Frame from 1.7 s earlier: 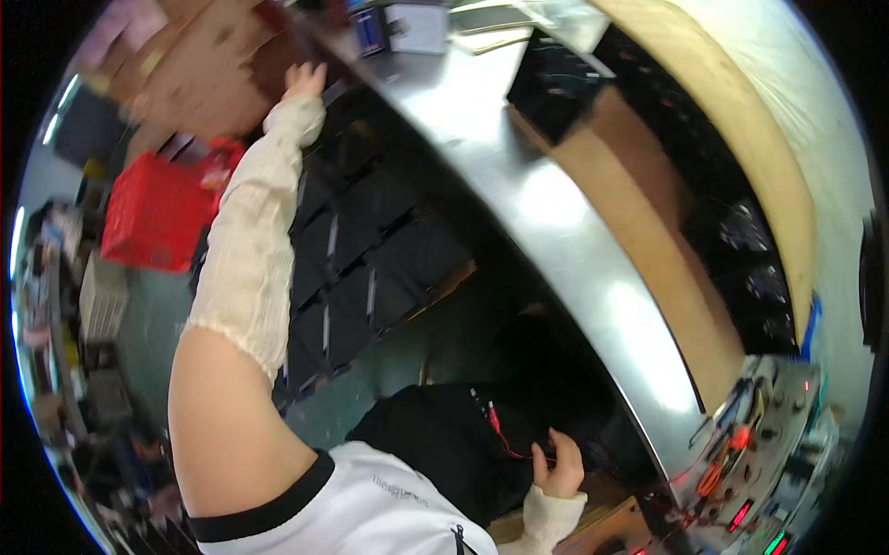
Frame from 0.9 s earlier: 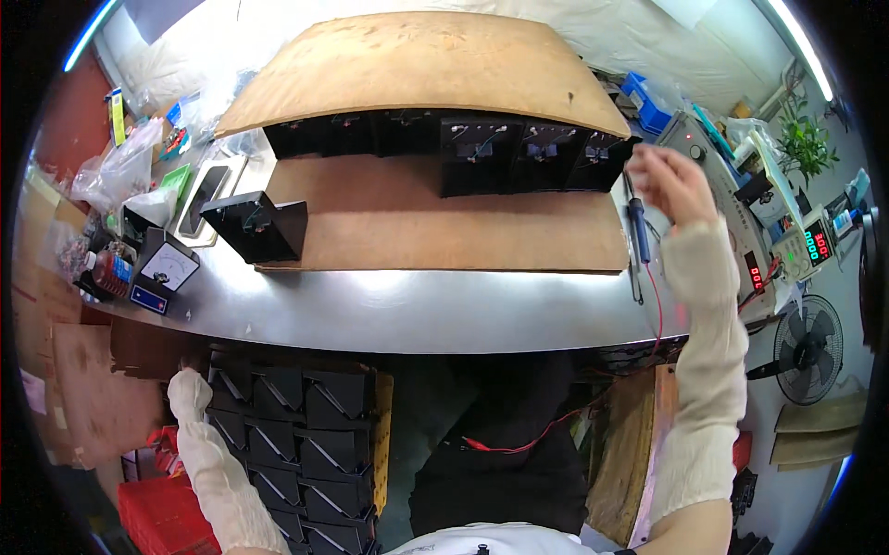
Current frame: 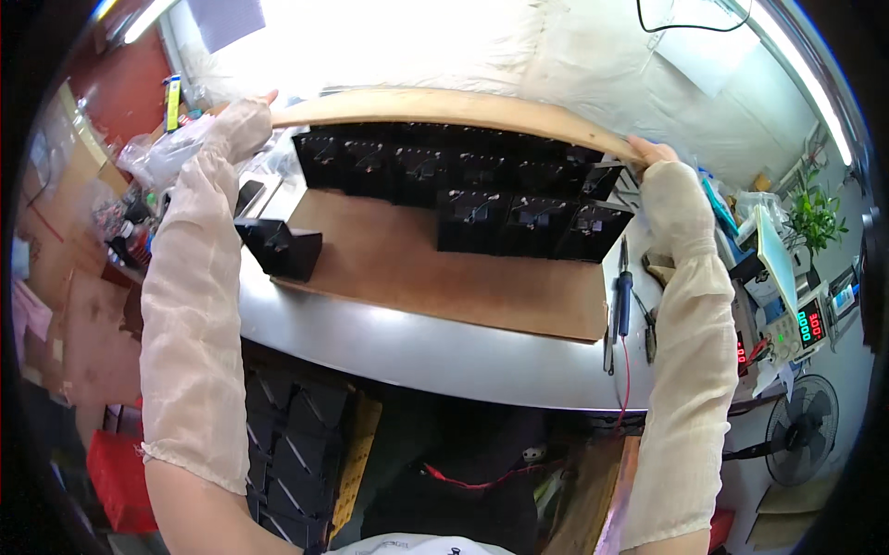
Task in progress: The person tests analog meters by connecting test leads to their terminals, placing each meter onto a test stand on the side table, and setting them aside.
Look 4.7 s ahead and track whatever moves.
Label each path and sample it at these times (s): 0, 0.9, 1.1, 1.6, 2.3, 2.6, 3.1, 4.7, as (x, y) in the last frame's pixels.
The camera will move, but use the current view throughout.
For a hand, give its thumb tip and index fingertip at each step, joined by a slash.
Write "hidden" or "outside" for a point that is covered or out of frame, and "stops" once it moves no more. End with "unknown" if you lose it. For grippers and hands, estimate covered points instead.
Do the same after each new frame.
large plywood board: (451, 111) (217, 500) (246, 519) (260, 465) (269, 460) stops
black analog voltmeter: (282, 248) (282, 248) (282, 248) (282, 248) (282, 248) (282, 248) (429, 363) (512, 367)
red alligator clip test lead: (435, 473) (435, 473) (435, 473) (435, 473) (495, 481) (521, 482) (565, 482) (558, 470)
black alligator clip test lead: hidden hidden hidden hidden (425, 485) (469, 456) (553, 471) (500, 428)
left hand: (250, 129)/(263, 102) outside outside outside (212, 472)/(187, 463) (252, 265)/(228, 217) (406, 419)/(419, 403) (493, 392)/(484, 305)
right hand: (613, 142)/(615, 152) (352, 453)/(346, 435) (326, 445)/(321, 425) (334, 376)/(341, 356) (428, 488)/(432, 479) (466, 461)/(473, 451) (546, 470)/(555, 463) (590, 434)/(592, 427)

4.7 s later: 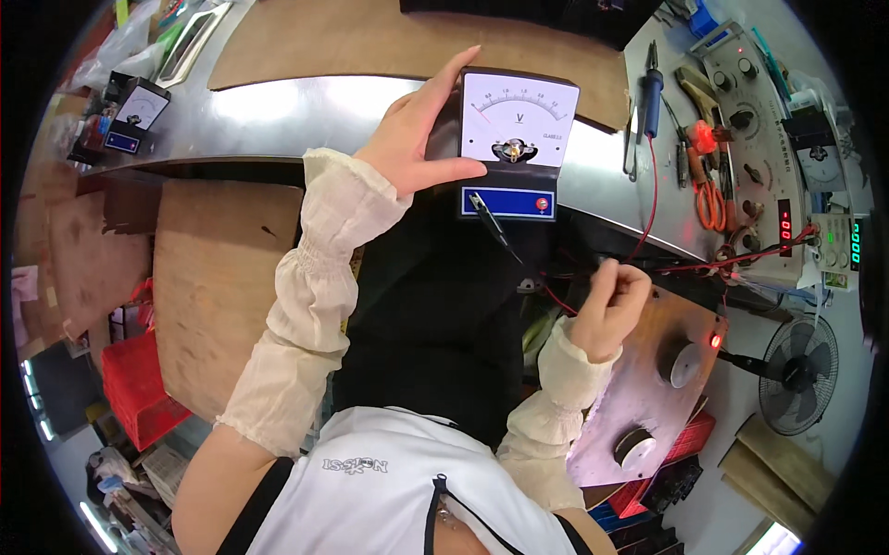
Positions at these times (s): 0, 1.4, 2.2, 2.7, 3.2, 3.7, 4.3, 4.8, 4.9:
black analog voltmeter: (514, 143) (583, 236) (652, 456) (650, 457) (655, 461) (565, 232) (533, 154) (652, 300) (698, 347)
red alligator clip test lead: (563, 302) hidden hidden hidden hidden hidden (536, 244) hidden hidden
left hand: (483, 171)/(476, 51) (510, 263)/(549, 180) (504, 354)/(549, 340) (494, 357)/(539, 343) (495, 351)/(537, 331) (519, 260)/(509, 161) (507, 188)/(505, 61) (522, 278)/(546, 199) (504, 260)/(531, 204)
right hand: (608, 265)/(612, 256) (486, 267)/(620, 243) (636, 437)/(647, 483) (634, 435)/(641, 481) (639, 441)/(656, 468) (519, 269)/(627, 242) (512, 235)/(588, 201) (588, 299)/(679, 308) (655, 329)/(702, 369)

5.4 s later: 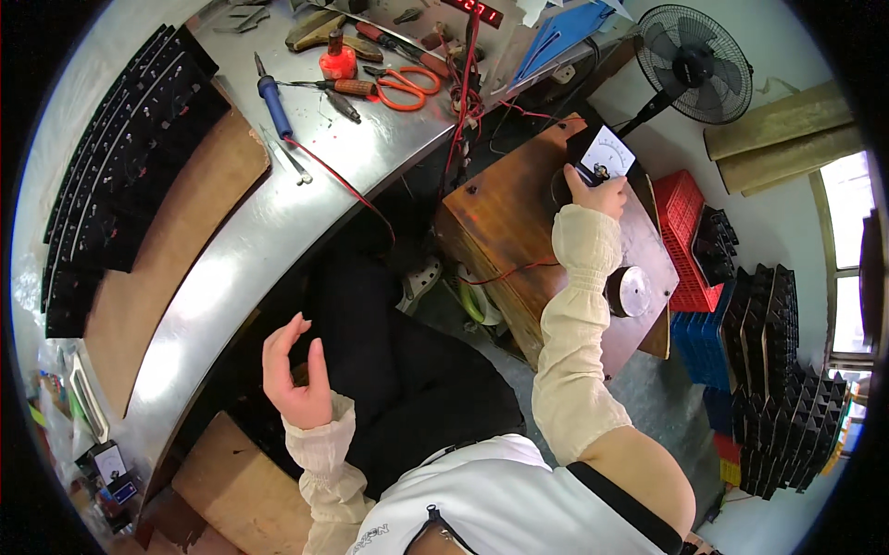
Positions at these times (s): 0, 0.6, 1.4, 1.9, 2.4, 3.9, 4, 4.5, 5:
black analog voltmeter: (601, 155) (274, 289) (232, 282) (235, 283) (230, 282) hidden hidden hidden hidden
black analog voltmeter: (110, 267) (110, 267) (110, 267) (110, 267) (110, 267) (110, 267) (108, 259) (105, 228) (155, 294)
red alligator clip test lead: hidden hidden (313, 293) (320, 296) (316, 297) (371, 281) (374, 305) (396, 324) (384, 328)
black alligator clip test lead: (278, 338) (278, 338) (278, 338) (278, 338) (278, 338) hidden hidden (382, 330) (368, 332)
left hand: (310, 344)/(297, 317) (280, 342)/(197, 326) (249, 308)/(158, 260) (251, 309)/(160, 262) (247, 311)/(158, 264) (309, 552)/outside (230, 503)/(194, 508) (126, 179)/(121, 170) (155, 274)/(99, 257)
right hand: (561, 168)/(623, 180) (312, 329)/(301, 236) (320, 310)/(318, 287) (322, 313)/(324, 291) (316, 313)/(322, 293) (362, 299)/(362, 288) (365, 319)/(362, 308) (386, 335)/(388, 322) (372, 337)/(373, 324)

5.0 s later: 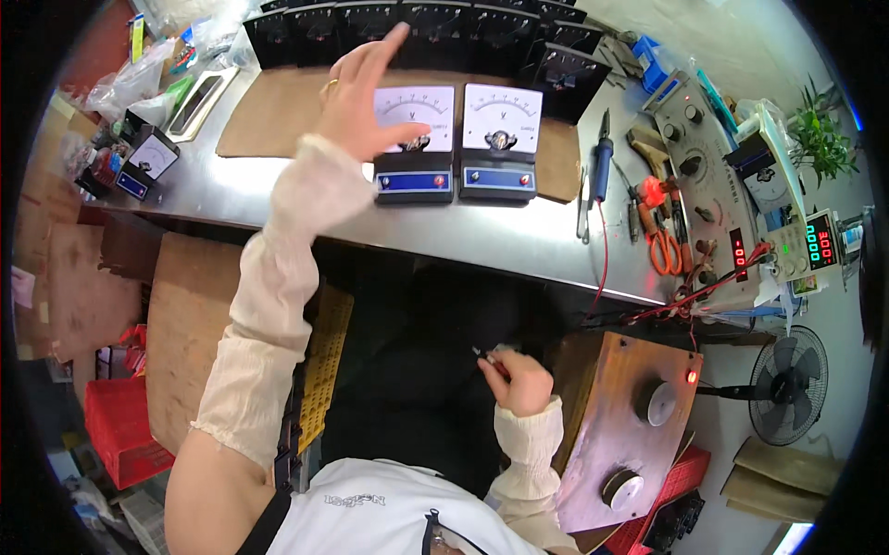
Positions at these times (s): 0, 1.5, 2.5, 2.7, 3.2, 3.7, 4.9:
black analog voltmeter: (414, 143) (446, 228) (485, 293) (593, 388) (641, 493) (641, 492) (478, 274)
red alligator clip test lead: (497, 366) (500, 297) hidden hidden hidden hidden hidden
black alligator clip test lead: (485, 357) (446, 309) stops
left hand: (412, 127)/(408, 53) (433, 252)/(406, 144) (454, 330)/(460, 248) (466, 326)/(473, 254) (477, 155)/(441, 81) (455, 136)/(401, 80) (465, 311)/(430, 222)
right hand: (481, 362)/(492, 356) (495, 301)/(511, 301) (433, 344)/(543, 293) (552, 403)/(632, 414) (626, 479)/(646, 520) (627, 478)/(647, 518) (461, 321)/(550, 267)

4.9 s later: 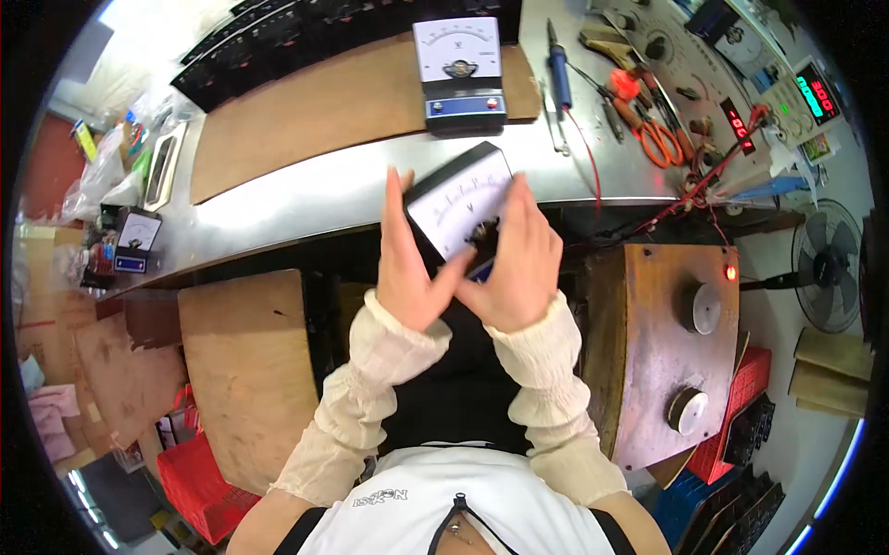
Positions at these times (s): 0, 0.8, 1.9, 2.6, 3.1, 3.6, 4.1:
black analog voltmeter: (463, 212) (458, 190) (707, 413) (706, 410) (706, 410) (707, 402) (436, 196)
left hand: (463, 254)/(395, 176) (447, 219)/(392, 116) (458, 180)/(505, 131) (435, 129)/(435, 102) (438, 130)/(436, 101) (387, 206)/(371, 178) (452, 246)/(366, 160)
right hand: (464, 267)/(533, 182) (498, 254)/(551, 203) (686, 402)/(719, 437) (684, 399)/(710, 440) (684, 400)/(714, 437) (684, 390)/(721, 425) (447, 261)/(499, 162)

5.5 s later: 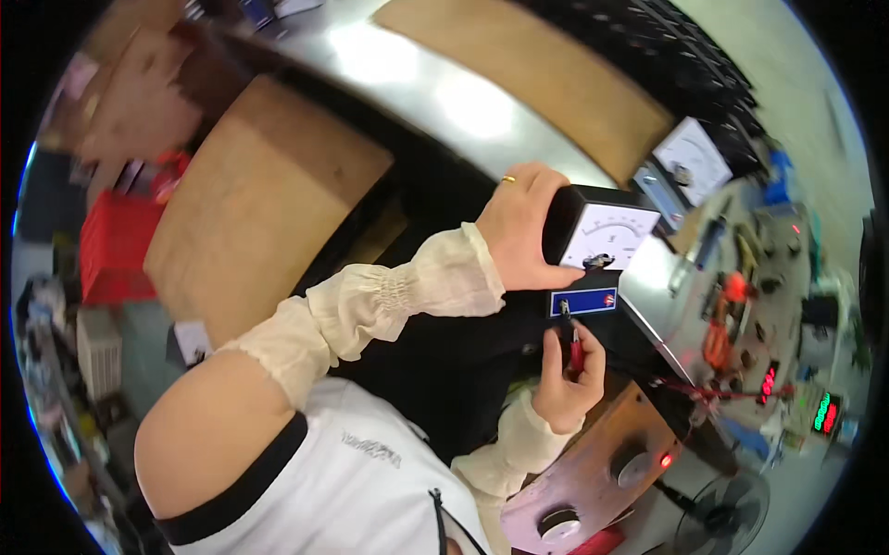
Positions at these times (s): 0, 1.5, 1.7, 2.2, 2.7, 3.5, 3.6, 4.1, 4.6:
black analog voltmeter: (600, 247) (221, 360) hidden hidden hidden hidden hidden hidden hidden
black analog voltmeter: (681, 171) (681, 171) (681, 171) (657, 187) (623, 238) (624, 237) (622, 229) (615, 316) (562, 536)
red alligator clip test lead: (575, 354) (539, 325) (521, 327) (552, 362) (576, 311) (611, 309) (611, 304) hidden hidden
black alligator clip test lead: (565, 326) (528, 302) (514, 305) (549, 340) (575, 279) (574, 280) (574, 280) hidden hidden
left hand: (562, 255)/(559, 170) (198, 283)/(187, 247) (361, 128)/(351, 83) (629, 190)/(662, 128) (593, 244)/(633, 165) (595, 244)/(636, 160) (592, 240)/(633, 155) (578, 323)/(648, 287) (539, 379)/(591, 380)
right hand: (559, 334)/(571, 331) (521, 311)/(530, 308) (508, 312)/(520, 308) (536, 341)/(549, 343) (567, 287)/(580, 293) (602, 305)/(612, 309) (600, 305)/(617, 305) (551, 319)/(644, 350) (560, 513)/outside

